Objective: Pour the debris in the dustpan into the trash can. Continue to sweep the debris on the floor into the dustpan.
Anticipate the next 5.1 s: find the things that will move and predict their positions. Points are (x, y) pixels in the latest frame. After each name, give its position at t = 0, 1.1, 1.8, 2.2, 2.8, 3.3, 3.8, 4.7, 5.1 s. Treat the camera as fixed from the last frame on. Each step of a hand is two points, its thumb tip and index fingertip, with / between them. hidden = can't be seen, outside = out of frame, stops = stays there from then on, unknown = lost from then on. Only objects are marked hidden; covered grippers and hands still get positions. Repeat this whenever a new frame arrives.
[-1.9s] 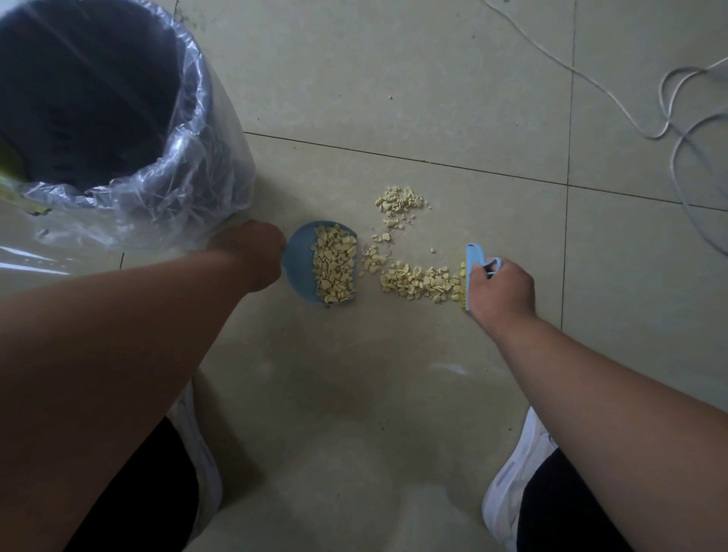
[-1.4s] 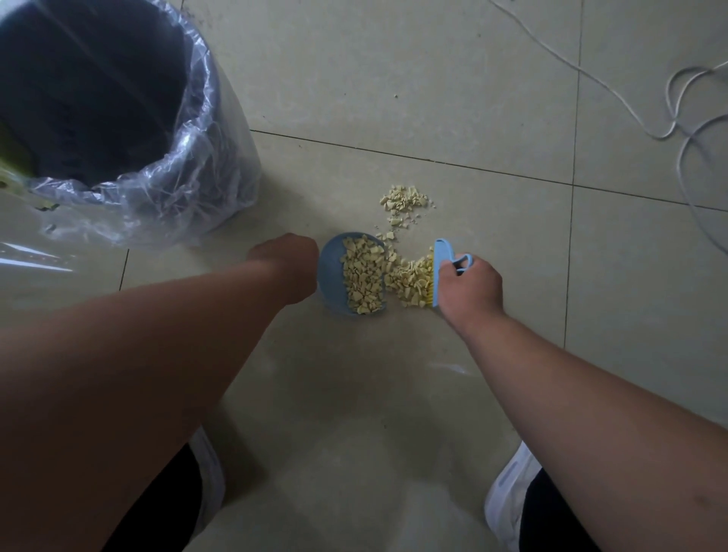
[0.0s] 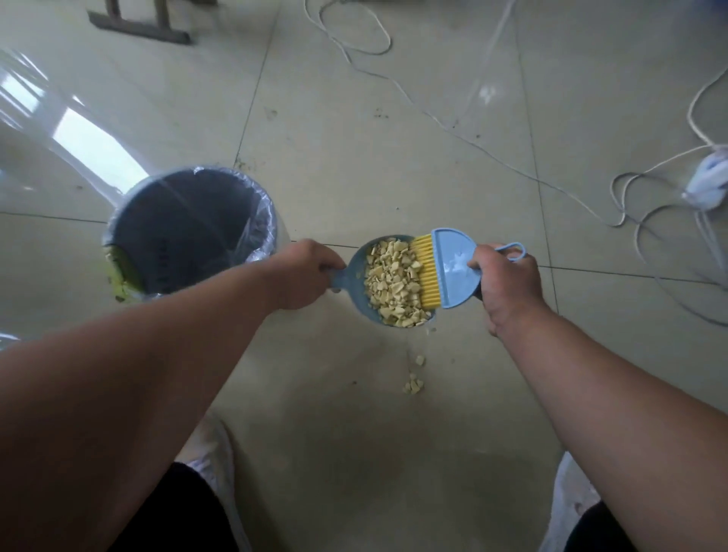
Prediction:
small blue dustpan: (387, 281) (165, 222) (141, 243) (113, 239) (173, 195) (308, 175) (368, 247) (344, 294) (347, 286)
blue hand brush with yellow bristles: (448, 269) (248, 200) (225, 226) (233, 231) (259, 209) (412, 189) (469, 236) (462, 275) (430, 263)
pile of pale yellow debris: (395, 282) (211, 224) (204, 251) (221, 251) stops
left hand: (330, 276)/(338, 283) (87, 222)/(99, 234) (80, 231)/(65, 238) (68, 211)/(56, 209) (95, 194)/(107, 208) (244, 176)/(250, 184) (318, 241)/(319, 253) (304, 293)/(309, 295) (307, 285)/(315, 286)
right hand: (471, 259)/(468, 256) (264, 197)/(270, 190) (227, 219)/(237, 224) (237, 222)/(245, 228) (281, 208)/(277, 199) (436, 180)/(432, 178) (485, 228)/(481, 235) (476, 272)/(474, 283) (442, 259)/(440, 265)

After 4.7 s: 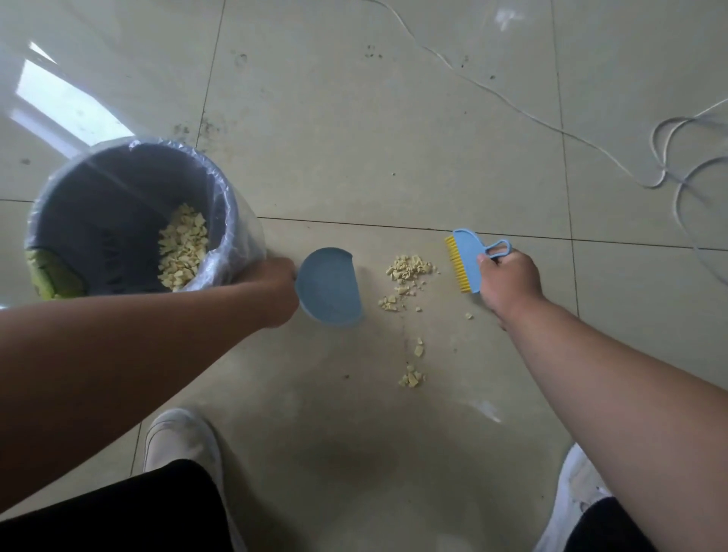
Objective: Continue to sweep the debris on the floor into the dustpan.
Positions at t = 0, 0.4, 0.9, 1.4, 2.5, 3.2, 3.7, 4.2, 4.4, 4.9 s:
small blue dustpan: (329, 287) (333, 276) (330, 282) (326, 299) (328, 301) (338, 310) (336, 309) stops
blue hand brush with yellow bristles: (466, 259) (429, 245) (399, 253) (394, 291) (396, 313) (511, 286) (446, 307) (485, 284) (466, 260) (394, 290)
left hand: (282, 289)/(289, 289) (286, 278)/(296, 278) (284, 281)/(293, 281) (278, 294)/(290, 295) (281, 293)/(292, 295) (292, 293)/(304, 295) (288, 297)/(301, 296) (285, 300)/(300, 299) (283, 301)/(301, 299) (281, 304)/(298, 302)
right hand: (483, 256)/(481, 268) (444, 240)/(441, 247) (413, 256)/(410, 260) (412, 293)/(404, 290) (429, 324)/(402, 313) (528, 297)/(527, 304) (458, 320)/(455, 323) (497, 289)/(494, 292) (475, 266)/(471, 269) (411, 297)/(403, 291)

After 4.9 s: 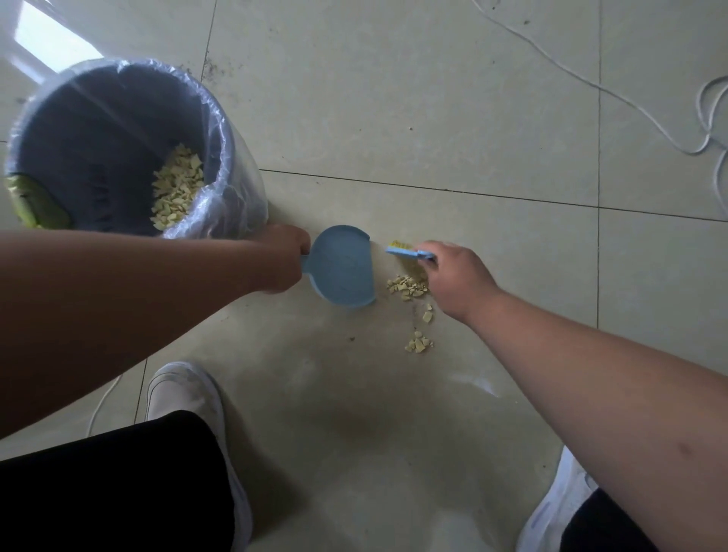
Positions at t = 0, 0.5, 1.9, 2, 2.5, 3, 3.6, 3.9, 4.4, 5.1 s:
small blue dustpan: (340, 265) (334, 277) (334, 293) (335, 292) (333, 296) (338, 303) (339, 310) (335, 309) (325, 319) (306, 323)
blue hand brush with yellow bristles: (406, 250) (436, 266) (454, 274) (450, 278) (428, 310) (472, 320) (416, 314) (361, 303) (430, 274) (367, 321)
left hand: (287, 260)/(305, 258) (282, 268)/(298, 266) (282, 281)/(294, 282) (282, 280)/(295, 280) (280, 282)/(293, 283) (281, 284)/(297, 289) (289, 291)/(302, 293) (292, 297)/(304, 294) (272, 319)/(280, 313) (250, 324)/(255, 319)
right hand: (425, 258)/(416, 252) (457, 273)/(452, 262) (471, 290)/(461, 271) (469, 297)/(457, 276) (446, 328)/(434, 306) (474, 342)/(474, 328) (410, 331)/(415, 319) (363, 324)/(367, 305) (435, 297)/(432, 283) (399, 347)/(375, 322)

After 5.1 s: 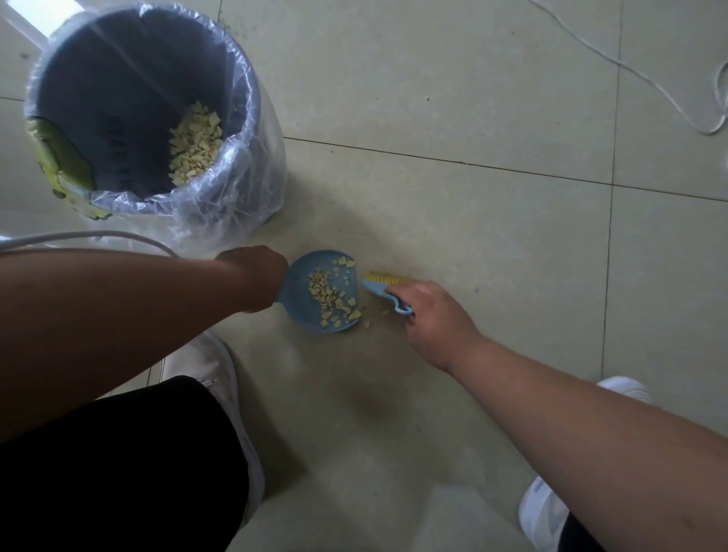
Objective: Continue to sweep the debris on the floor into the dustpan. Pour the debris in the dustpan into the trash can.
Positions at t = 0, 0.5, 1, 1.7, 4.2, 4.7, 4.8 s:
small blue dustpan: (320, 291) (309, 300) (317, 296) (314, 299) hidden outside outside
blue hand brush with yellow bristles: (383, 288) (438, 295) (410, 295) (397, 291) hidden outside outside
left hand: (265, 290)/(269, 286) (253, 281)/(253, 283) (264, 291)/(270, 289) (268, 285)/(280, 278) unknown
right hand: (415, 314)/(391, 290) (438, 318)/(436, 305) (406, 313)/(408, 312) (388, 304)/(394, 300) unknown

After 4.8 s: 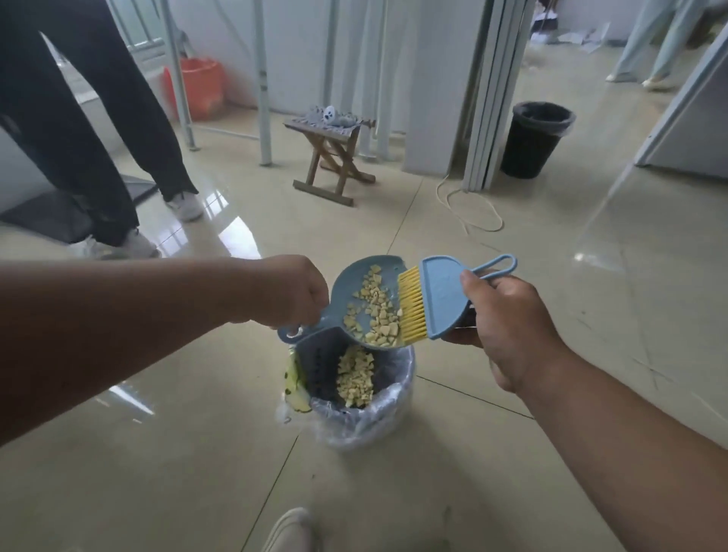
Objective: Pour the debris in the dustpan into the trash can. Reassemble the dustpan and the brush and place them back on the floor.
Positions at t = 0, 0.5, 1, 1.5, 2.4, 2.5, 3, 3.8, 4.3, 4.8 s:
small blue dustpan: (367, 302) (316, 366) (320, 359) (393, 382) (423, 477) (427, 473) (463, 446) (499, 466) (508, 478) (480, 451)
blue hand brush with yellow bristles: (437, 297) (348, 345) (379, 340) (501, 368) (465, 539) outside (526, 508) (608, 500) (597, 497) (587, 499)
left hand: (311, 312)/(323, 311) (282, 350)/(275, 352) (299, 339)/(277, 348) (338, 369)/(343, 381) (381, 466)/(377, 471) (385, 461)/(379, 465) (414, 443)/(420, 452) (453, 452)/(454, 450) (462, 444)/(467, 444) (453, 409)/(457, 413)
right hand: (463, 275)/(453, 289) (371, 347)/(357, 346) (400, 342)/(396, 351) (523, 374)/(517, 375) (479, 540)/(475, 542) (463, 539)/(462, 542) (545, 515)/(544, 514) (632, 509)/(624, 513) (624, 504)/(621, 513) (610, 505)/(614, 520)

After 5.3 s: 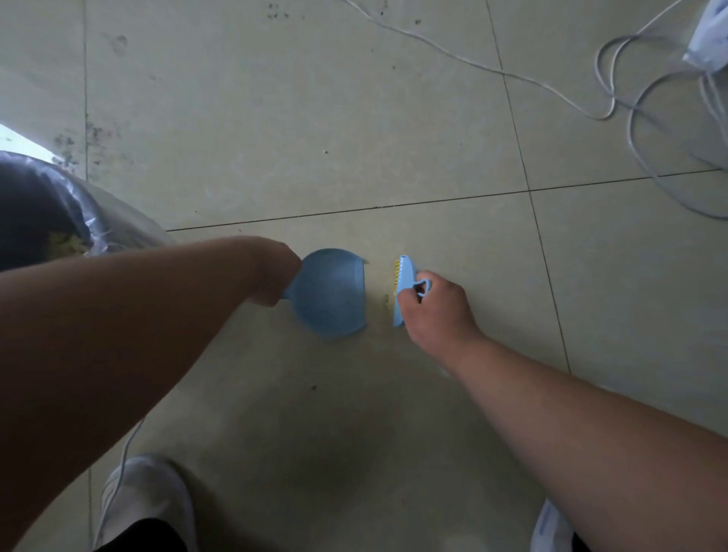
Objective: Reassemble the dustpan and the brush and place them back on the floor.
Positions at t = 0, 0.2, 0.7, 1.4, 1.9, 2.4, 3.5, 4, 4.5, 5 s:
small blue dustpan: (328, 291) (331, 294) (342, 256) outside hidden hidden outside hidden hidden outside
blue hand brush with yellow bristles: (404, 287) (370, 286) (383, 241) hidden hidden hidden outside hidden hidden outside
left hand: (274, 289)/(279, 283) (269, 293)/(271, 294) (296, 252)/(304, 250) outside unknown
right hand: (412, 291)/(424, 304) (382, 290)/(392, 302) (408, 233)/(419, 253) unknown

